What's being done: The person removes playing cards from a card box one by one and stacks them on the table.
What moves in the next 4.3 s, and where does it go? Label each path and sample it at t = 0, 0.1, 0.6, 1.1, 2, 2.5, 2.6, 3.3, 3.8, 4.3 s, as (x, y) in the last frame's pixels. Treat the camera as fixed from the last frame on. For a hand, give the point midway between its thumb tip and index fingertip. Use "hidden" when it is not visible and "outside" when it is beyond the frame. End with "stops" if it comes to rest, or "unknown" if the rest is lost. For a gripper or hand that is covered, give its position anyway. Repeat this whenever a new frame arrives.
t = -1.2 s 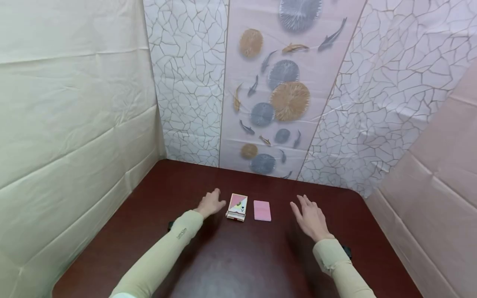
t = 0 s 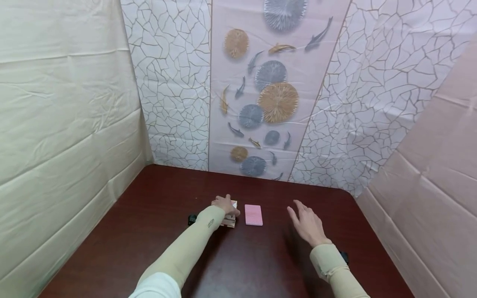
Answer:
pink and white card box: (232, 213) (231, 213) (224, 210) (222, 205) (223, 204) (222, 203) (220, 202) (212, 198) stops
pink playing card: hidden hidden hidden hidden hidden (224, 212) (222, 209) (220, 206) (236, 203) (251, 206)
left hand: (238, 204) (238, 203) (233, 204) (233, 198) (236, 198) (234, 197) (229, 195) (212, 192) stops
right hand: (295, 204) (295, 203) (288, 202) (261, 198) (229, 208) (232, 207) (233, 208) (230, 210) (246, 211) (257, 211)

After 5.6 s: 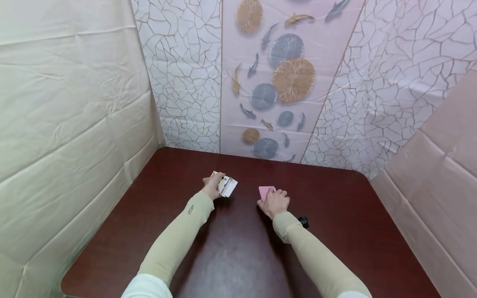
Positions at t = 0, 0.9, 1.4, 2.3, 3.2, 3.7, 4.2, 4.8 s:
pink playing card: (265, 192) (266, 192) (269, 193) (274, 197) (274, 197) (274, 197) (274, 197) hidden
pink playing card: hidden hidden hidden hidden (228, 193) (226, 192) (250, 189) (273, 189)
right hand: (270, 196) (271, 193) (274, 195) (236, 188) (237, 193) (234, 194) (259, 194) (278, 192)

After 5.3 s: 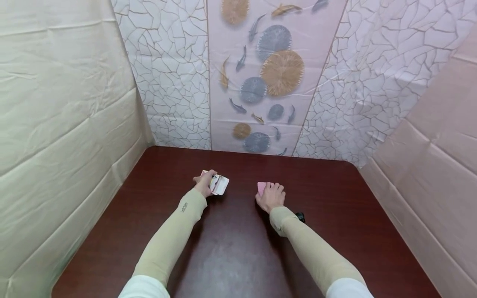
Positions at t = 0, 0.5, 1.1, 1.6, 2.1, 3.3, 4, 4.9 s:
pink playing card: hidden hidden hidden hidden hidden (234, 186) (263, 180) (262, 187)
left hand: (213, 175) (215, 174) (226, 173) (226, 174) (220, 174) (214, 173) stops
right hand: (268, 189) (266, 188) (239, 180) (228, 186) (230, 186) (243, 191) (267, 185) (266, 189)

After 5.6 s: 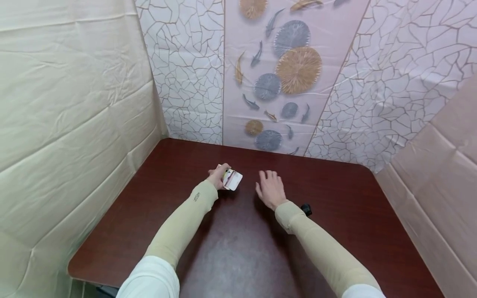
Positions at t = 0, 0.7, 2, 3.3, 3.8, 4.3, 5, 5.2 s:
pink playing card: hidden hidden (244, 181) (271, 184) (271, 185) (270, 184) (275, 188) (275, 188)
right hand: (263, 178) (239, 182) (253, 184) (276, 186) (275, 187) (275, 183) (243, 179) (239, 179)

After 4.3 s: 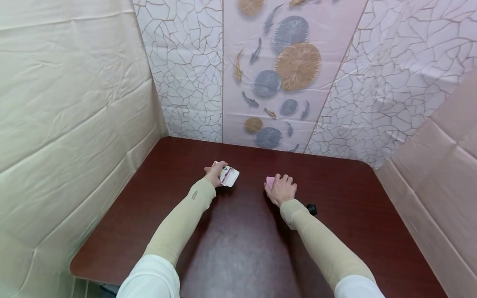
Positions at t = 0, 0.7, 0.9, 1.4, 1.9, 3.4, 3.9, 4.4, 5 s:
pink playing card: hidden hidden hidden hidden hidden (234, 177) (248, 175) (268, 172) (271, 181)
right hand: (275, 181) (243, 176) (239, 177) (241, 176) (241, 174) (243, 179) (257, 179) (275, 178) (276, 184)

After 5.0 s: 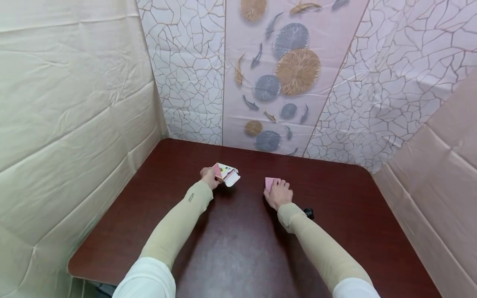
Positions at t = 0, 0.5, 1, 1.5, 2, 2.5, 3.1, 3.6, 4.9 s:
pink playing card: hidden hidden hidden hidden (233, 179) (238, 181) (271, 179) (273, 182) (267, 181)
right hand: (275, 186) (274, 184) (240, 175) (241, 177) (241, 182) (248, 183) (276, 183) (278, 184) (269, 179)

